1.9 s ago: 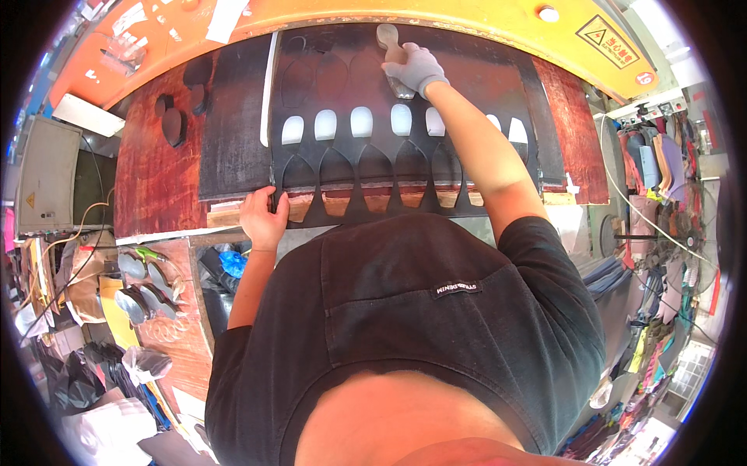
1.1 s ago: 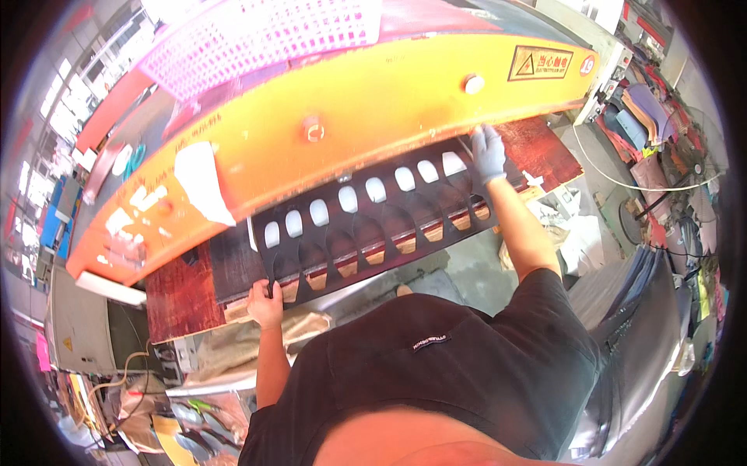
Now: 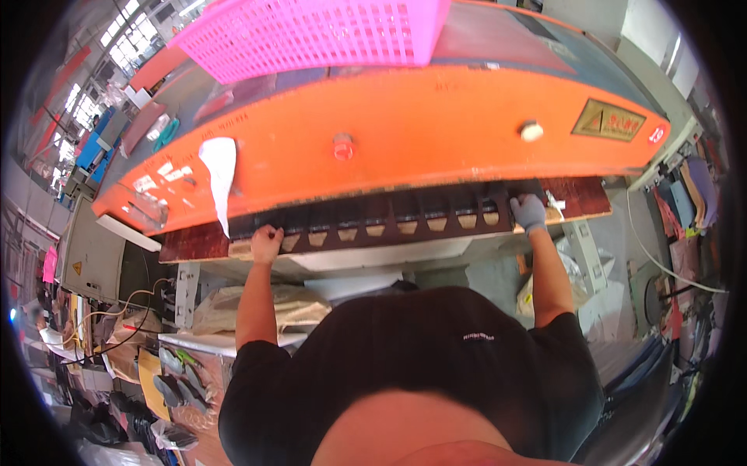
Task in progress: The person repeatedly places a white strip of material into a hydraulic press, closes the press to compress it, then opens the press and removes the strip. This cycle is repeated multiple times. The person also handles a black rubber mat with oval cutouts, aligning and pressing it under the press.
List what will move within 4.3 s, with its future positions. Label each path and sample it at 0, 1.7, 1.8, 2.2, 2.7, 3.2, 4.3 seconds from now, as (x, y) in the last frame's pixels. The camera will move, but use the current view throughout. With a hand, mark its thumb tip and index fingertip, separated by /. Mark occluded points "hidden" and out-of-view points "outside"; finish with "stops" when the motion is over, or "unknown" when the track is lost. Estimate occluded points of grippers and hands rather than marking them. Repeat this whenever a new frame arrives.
metal sole-shaped cutting die: hidden (406, 156) (407, 160) (403, 160) (400, 156) (387, 140) hidden
black rubber sheet with oval cutouts: (385, 213) (385, 199) (385, 199) (385, 199) (382, 200) (377, 176) (372, 164)
red wooden sliding board with black pad: (379, 213) (374, 198) (374, 198) (374, 198) (374, 199) (376, 175) (370, 165)
left hand: (281, 231)/(275, 239) (372, 217)/(371, 198) (371, 217)/(371, 198) (368, 214)/(367, 195) (274, 268)/(271, 277) (257, 226)/(253, 244) (261, 203)/(254, 218)
right hand: (511, 198)/(518, 205) (391, 158)/(398, 148) (392, 162)/(400, 152) (388, 162)/(397, 150) (519, 223)/(528, 220) (492, 96)/(490, 103) (502, 155)/(508, 166)

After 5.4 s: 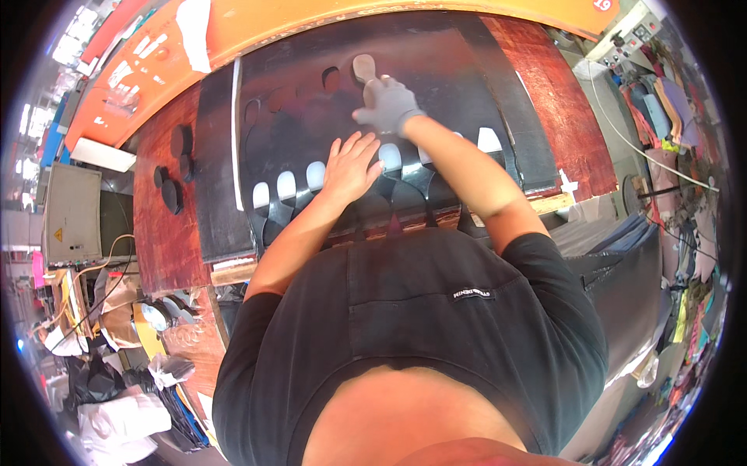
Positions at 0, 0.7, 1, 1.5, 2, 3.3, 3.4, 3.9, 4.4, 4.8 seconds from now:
metal sole-shaped cutting die: (372, 91) (408, 87) (413, 88) (403, 82) hidden (377, 38) (385, 34) (400, 83) (439, 81) (437, 90)
black rubber sheet with oval cutouts: (368, 140) (368, 140) (368, 140) (371, 143) (364, 138) (352, 85) (359, 80) (367, 141) (373, 151) (373, 151)
red wooden sliding board with black pad: (360, 137) (360, 137) (360, 137) (366, 139) (365, 138) (358, 79) (365, 73) (380, 143) (378, 136) (378, 136)
left hand: (383, 165)/(378, 143) (379, 166)/(375, 143) (343, 168)/(335, 142) (245, 234)/(247, 240) (238, 204)/(239, 216) (230, 159)/(224, 172) (239, 158)/(233, 171) (254, 239)/(250, 251) (258, 254)/(254, 266) (257, 252)/(254, 263)
right hand: (363, 120)/(374, 95) (396, 99)/(405, 84) (462, 100)/(475, 83) (530, 172)/(532, 174) (526, 38)/(513, 40) (491, 101)/(498, 107) (497, 107)/(503, 114) (396, 109)/(412, 75) (433, 86)/(433, 69) (442, 87)/(449, 70)

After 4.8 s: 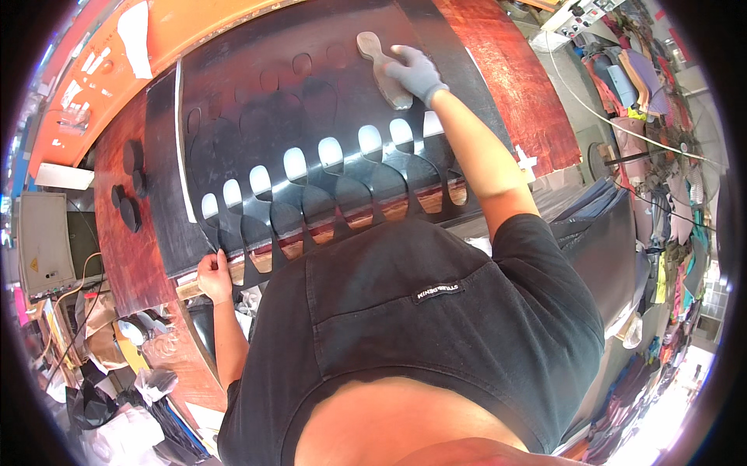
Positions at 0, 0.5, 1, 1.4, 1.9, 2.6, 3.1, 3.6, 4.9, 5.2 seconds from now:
metal sole-shaped cutting die: (384, 70) (381, 65) (381, 60) (382, 55) (378, 54) (384, 52) hidden hidden (384, 60) (380, 64)
black rubber sheet with oval cutouts: (321, 137) (320, 130) (315, 125) (317, 118) (314, 121) (326, 118) (320, 123) (325, 124) (330, 125) (324, 131)
red wooden sliding board with black pad: (327, 134) (327, 134) (327, 134) (327, 134) (309, 125) (332, 122) (328, 123) (332, 124) (332, 120) (336, 129)
left hand: (219, 251)/(218, 262) (216, 243)/(215, 255) (213, 236)/(211, 247) (214, 229)/(212, 240) (213, 231)/(212, 242) (216, 205)/(215, 215) (200, 177)/(197, 185) (192, 170)/(189, 180) (218, 228)/(216, 242) (215, 240)/(207, 245)
right hand: (389, 67)/(398, 49) (419, 117)/(432, 87) (389, 98)/(404, 68) (389, 92)/(403, 62) (458, 146)/(469, 135) (464, 123)/(467, 129) (453, 46)/(442, 44) (436, 97)/(441, 102) (482, 142)/(485, 148) (432, 91)/(437, 77)

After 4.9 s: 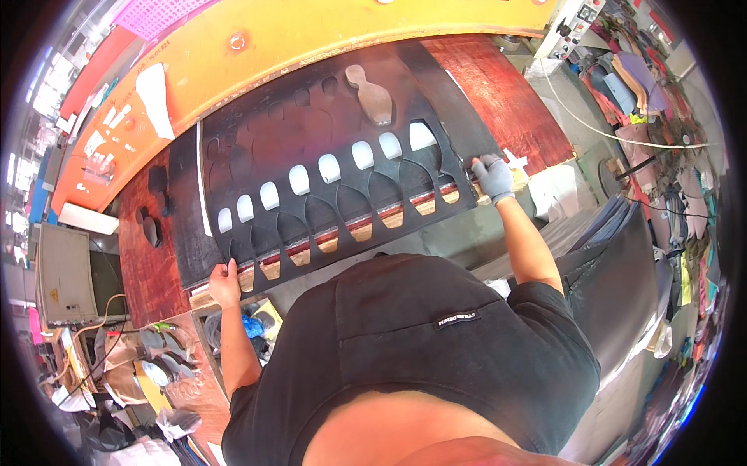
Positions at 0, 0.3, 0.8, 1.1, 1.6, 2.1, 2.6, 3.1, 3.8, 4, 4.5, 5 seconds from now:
metal sole-shaped cutting die: (370, 94) (366, 98) (370, 123) (398, 87) (389, 106) (400, 108) (396, 108) (391, 107) (395, 108) (397, 109) (390, 98) (380, 67)
black rubber sheet with oval cutouts: (329, 161) (323, 166) (324, 177) (324, 177) (324, 177) (324, 177) (324, 177) (324, 177) (324, 177) (324, 177) (325, 161) (316, 135)
red wooden sliding board with black pad: (334, 158) (340, 168) (340, 168) (340, 168) (340, 168) (340, 168) (340, 168) (340, 168) (340, 168) (340, 168) (342, 154) (336, 134)
left hand: (231, 260)/(229, 274) (228, 270)/(220, 274) (376, 180)/(367, 160) (375, 183)/(365, 163) (378, 186)/(368, 167) unknown
right hand: (474, 159)/(479, 165) (416, 116)/(420, 103) (358, 129)/(372, 113) (389, 75)/(385, 78) (391, 99)/(384, 97) (413, 151)/(405, 113) (403, 152)/(401, 117) (417, 157)/(423, 126) (403, 150)/(411, 123) (404, 149)/(412, 123) (486, 190)/(491, 190) (463, 147)/(469, 148)

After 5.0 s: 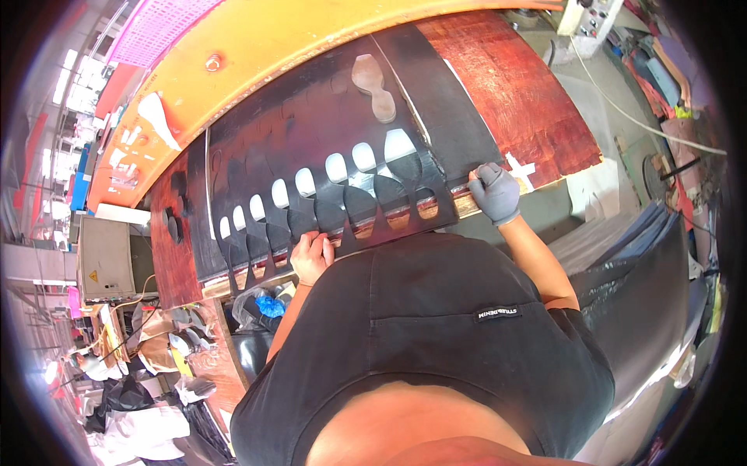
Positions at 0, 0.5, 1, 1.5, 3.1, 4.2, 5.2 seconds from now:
metal sole-shaped cutting die: (373, 87) hidden hidden hidden (470, 97) (493, 115) (493, 115)
black rubber sheet with oval cutouts: (313, 163) (315, 155) (312, 149) (322, 164) (322, 186) (328, 171) (329, 167)
red wooden sliding board with black pad: (342, 151) (346, 140) (349, 142) (348, 140) (354, 161) stops
left hand: (326, 239)/(324, 237) (329, 201)/(324, 208) (311, 163)/(306, 169) (319, 179)/(315, 185) (349, 278)/(346, 276) (405, 153)/(401, 135) (366, 130)/(369, 125)
right hand: (472, 177)/(478, 179) (418, 44)/(416, 45) (420, 100)/(429, 102) (435, 132)/(441, 133) (465, 104)/(463, 92) (415, 130)/(420, 126) (411, 133)/(410, 126)

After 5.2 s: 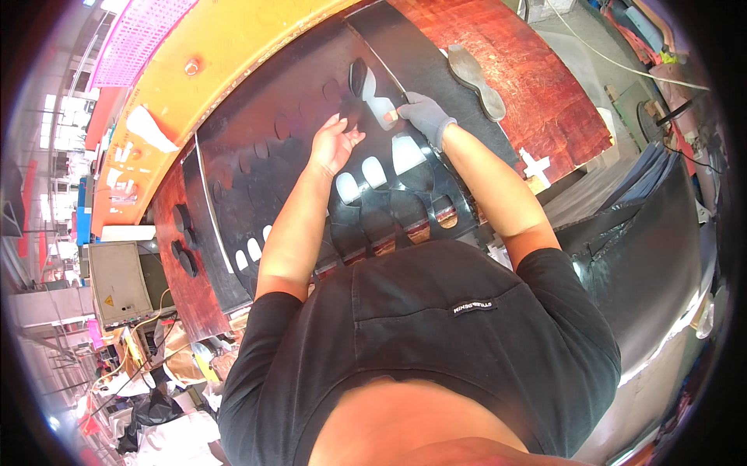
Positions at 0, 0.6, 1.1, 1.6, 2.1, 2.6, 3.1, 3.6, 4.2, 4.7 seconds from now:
black rubber sheet with oval cutouts: (315, 163) (291, 156) (319, 170) (316, 175) (316, 175) (314, 185) (326, 213) (330, 213) stops
small black cut rubber piece: (357, 77) (331, 79) (310, 82) (328, 84) (346, 87) hidden hidden hidden hidden hidden
left hand: (344, 120)/(346, 115) (325, 120)/(337, 111) (272, 101)/(272, 99) (313, 92)/(309, 89) (354, 182)/(365, 179) (387, 211)/(395, 215) (412, 254)/(422, 269) (383, 253)/(379, 243) (376, 199)/(375, 223) (373, 197)/(383, 212)
right hand: (389, 116)/(388, 109) (326, 132)/(328, 102) (409, 119)/(396, 105) (376, 112)/(377, 79) (349, 104)/(350, 86) (352, 119)/(353, 97) (396, 167)/(393, 152) (394, 198)/(383, 161) (405, 197)/(389, 158) (397, 182)/(380, 160)

